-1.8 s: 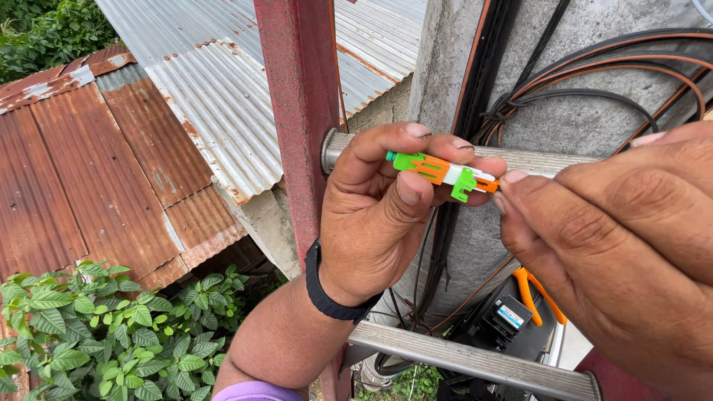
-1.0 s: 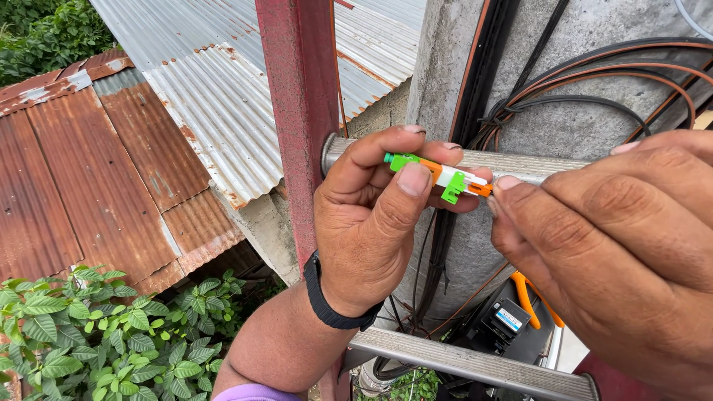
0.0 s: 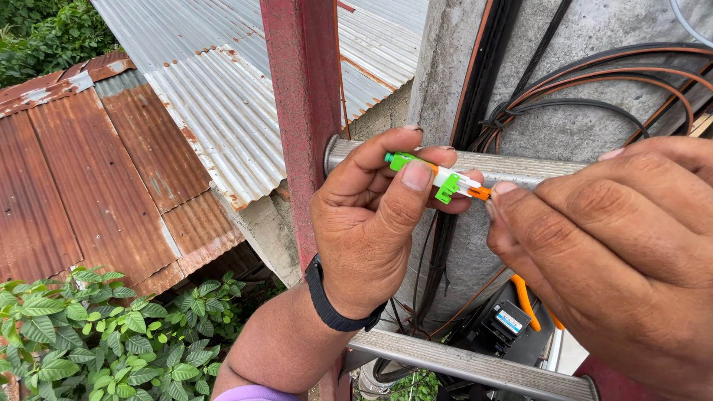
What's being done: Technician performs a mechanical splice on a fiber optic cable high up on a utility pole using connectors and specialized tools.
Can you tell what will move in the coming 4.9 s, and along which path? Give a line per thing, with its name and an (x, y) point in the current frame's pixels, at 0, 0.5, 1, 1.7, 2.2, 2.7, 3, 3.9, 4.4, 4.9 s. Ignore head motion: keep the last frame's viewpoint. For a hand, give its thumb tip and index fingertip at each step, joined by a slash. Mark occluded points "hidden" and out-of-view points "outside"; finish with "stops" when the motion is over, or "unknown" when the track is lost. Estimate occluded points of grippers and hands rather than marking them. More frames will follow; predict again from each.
green, orange and white fiber connector: (436, 175) (448, 171) (479, 205) (474, 192) (473, 197) (484, 205) (469, 221) (438, 194) (440, 184) (438, 177)
fiber optic cable with orange end clip: (482, 194) (585, 116) (524, 151) (595, 148) (582, 137) (575, 167) (534, 183) (495, 199) (492, 202) (506, 176)
left hand: (415, 175)/(419, 145) (429, 189)/(432, 159) (460, 221)/(467, 184) (451, 224)/(455, 188) (431, 231)/(443, 204) (457, 242)/(454, 215) (468, 249)/(464, 211) (426, 201)/(435, 179) (418, 191)/(436, 161) (423, 189)/(434, 135)
right hand: (500, 230)/(500, 206) (584, 162)/(603, 131) (477, 222)/(492, 172) (509, 227)/(539, 178) (520, 209)/(535, 161) (511, 224)/(526, 181) (490, 227)/(496, 189) (477, 226)/(471, 195) (471, 222)/(470, 192) (460, 231)/(478, 175)

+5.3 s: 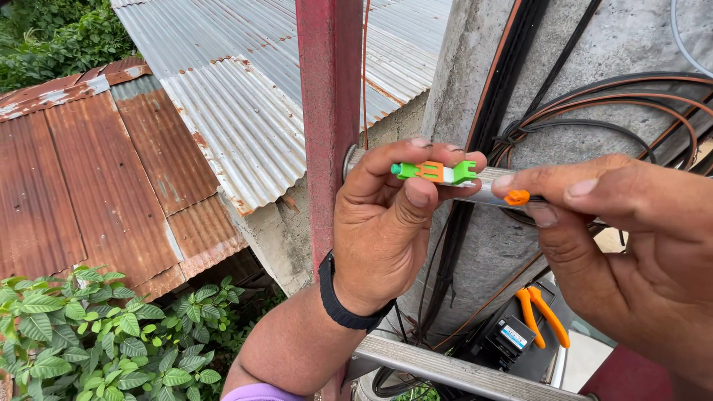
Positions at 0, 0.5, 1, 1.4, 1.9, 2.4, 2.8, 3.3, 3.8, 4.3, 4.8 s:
green, orange and white fiber connector: (437, 173) (437, 177) (411, 180) (426, 186) (435, 191) (439, 194) (448, 199) (454, 204) stops
fiber optic cable with orange end clip: (519, 197) (517, 197) (515, 208) (510, 203) (506, 200) (501, 203) (498, 205) (498, 207) (507, 212) (503, 209) (499, 212)
left hand: (418, 192)/(425, 168) (420, 191)/(426, 166) (387, 193)/(392, 164) (402, 202)/(403, 181) (410, 209)/(411, 185) (416, 212)/(417, 188) (425, 218)/(426, 191) (428, 226)/(432, 201) (439, 225)/(437, 193) (444, 217)/(445, 190) (441, 218)/(440, 190)
right hand: (536, 209)/(555, 199) (558, 209)/(577, 191) (547, 247)/(545, 206) (552, 247)/(541, 201) (542, 238)/(537, 196) (539, 245)/(518, 203) (539, 248)/(522, 197) (541, 232)/(521, 198) (533, 236)/(525, 203) (529, 237)/(521, 204) (529, 243)/(518, 204)

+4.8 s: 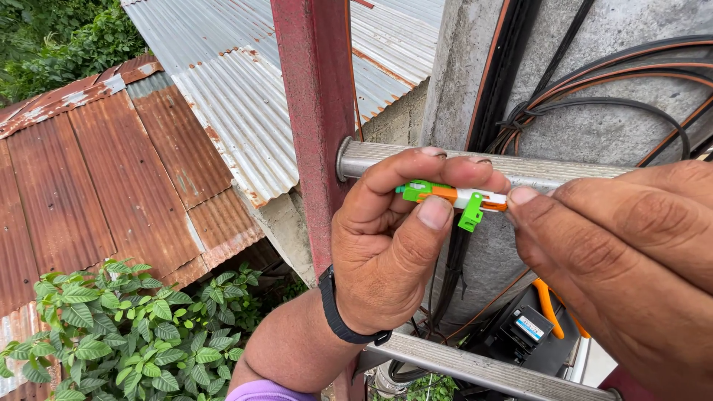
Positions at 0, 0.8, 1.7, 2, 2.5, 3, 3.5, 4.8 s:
green, orange and white fiber connector: (453, 196) (457, 198) (457, 199) (456, 199) (458, 201) (458, 204) (461, 201) (464, 208)
left hand: (436, 213)/(434, 183) (442, 219)/(441, 188) (443, 221)/(441, 184) (441, 224)/(436, 185) (442, 225)/(440, 186) (441, 229)/(440, 187) (445, 227)/(444, 192) (446, 232)/(446, 191)

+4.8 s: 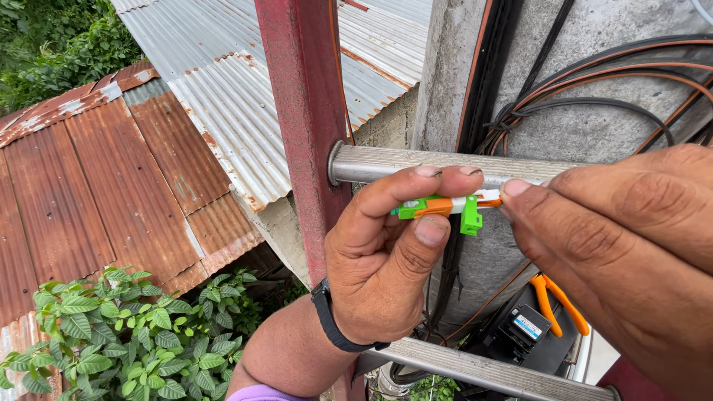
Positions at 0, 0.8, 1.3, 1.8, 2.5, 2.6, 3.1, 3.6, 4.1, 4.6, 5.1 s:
green, orange and white fiber connector: (449, 205) (382, 174) (376, 173) (385, 169) (385, 175) (396, 172) (408, 180) (413, 182) (418, 186) (430, 192) (439, 202)
fiber optic cable with orange end clip: (494, 202) (506, 216) (517, 221) (517, 207) (495, 208) (500, 202) (498, 200) (491, 198) (485, 198) (481, 201) (483, 208)
left hand: (432, 230)/(431, 189) (350, 178)/(368, 139) (345, 181)/(363, 134) (350, 174)/(356, 131) (364, 186)/(362, 161) (370, 184)/(368, 146) (383, 193)/(380, 151) (392, 198)/(387, 161) (397, 204)/(395, 162) (411, 211)/(413, 168) (420, 222)/(421, 185)
right hand: (527, 220)/(514, 188) (538, 236)/(539, 198) (544, 238)/(548, 212) (541, 232)/(539, 200) (518, 259)/(497, 218) (525, 251)/(504, 219) (524, 248)/(499, 200) (521, 237)/(507, 190) (517, 240)/(501, 195) (514, 243)/(493, 199) (517, 240)/(499, 200)

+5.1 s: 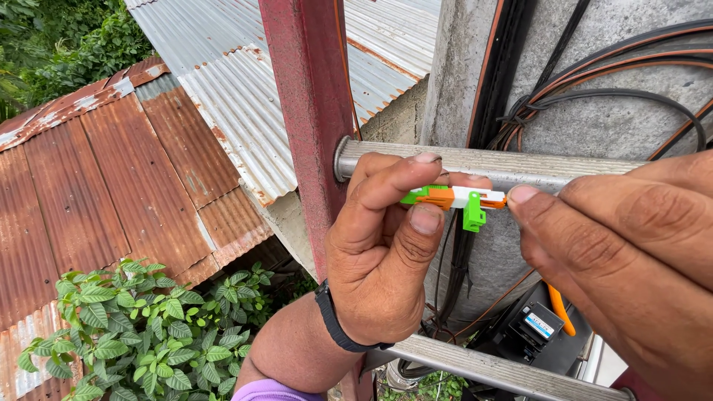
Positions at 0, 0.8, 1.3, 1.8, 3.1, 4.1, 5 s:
green, orange and white fiber connector: (452, 196) (452, 198) (432, 182) (553, 226) (560, 146) hidden hidden
fiber optic cable with orange end clip: (497, 203) (496, 203) (561, 160) (645, 164) (598, 106) outside outside
left hand: (432, 217)/(433, 179) (432, 218)/(433, 180) (415, 202)/(399, 177) (544, 230)/(550, 223) (538, 170)/(551, 147) (564, 294)/(557, 295) (591, 275)/(584, 275)
right hand: (531, 236)/(513, 195) (529, 235)/(512, 196) (586, 201)/(597, 160) (611, 247)/(638, 172) (582, 164)/(589, 132) outside outside

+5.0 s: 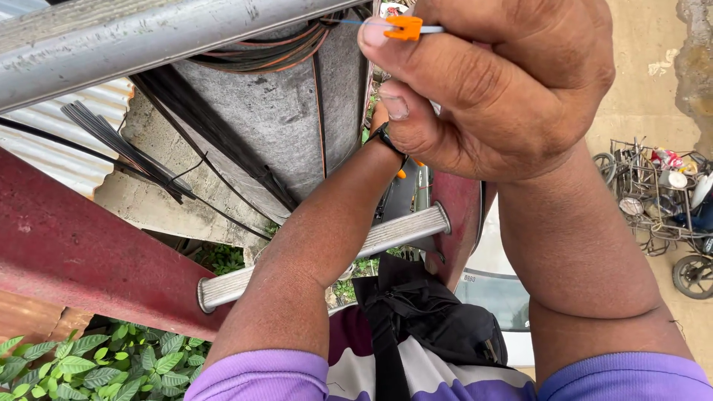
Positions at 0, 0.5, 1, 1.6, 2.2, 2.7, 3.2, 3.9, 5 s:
fiber optic cable with orange end clip: (407, 28) (396, 79) (387, 118) (384, 203) (428, 187) (465, 173) (501, 179) hidden hidden
left hand: (416, 120)/(413, 123) (458, 340)/(447, 289) outside (325, 316)/(335, 308) (332, 329)/(330, 322) (335, 332)/(337, 324) (336, 332)/(347, 317) (346, 326)/(340, 323) (340, 364)/(332, 354)

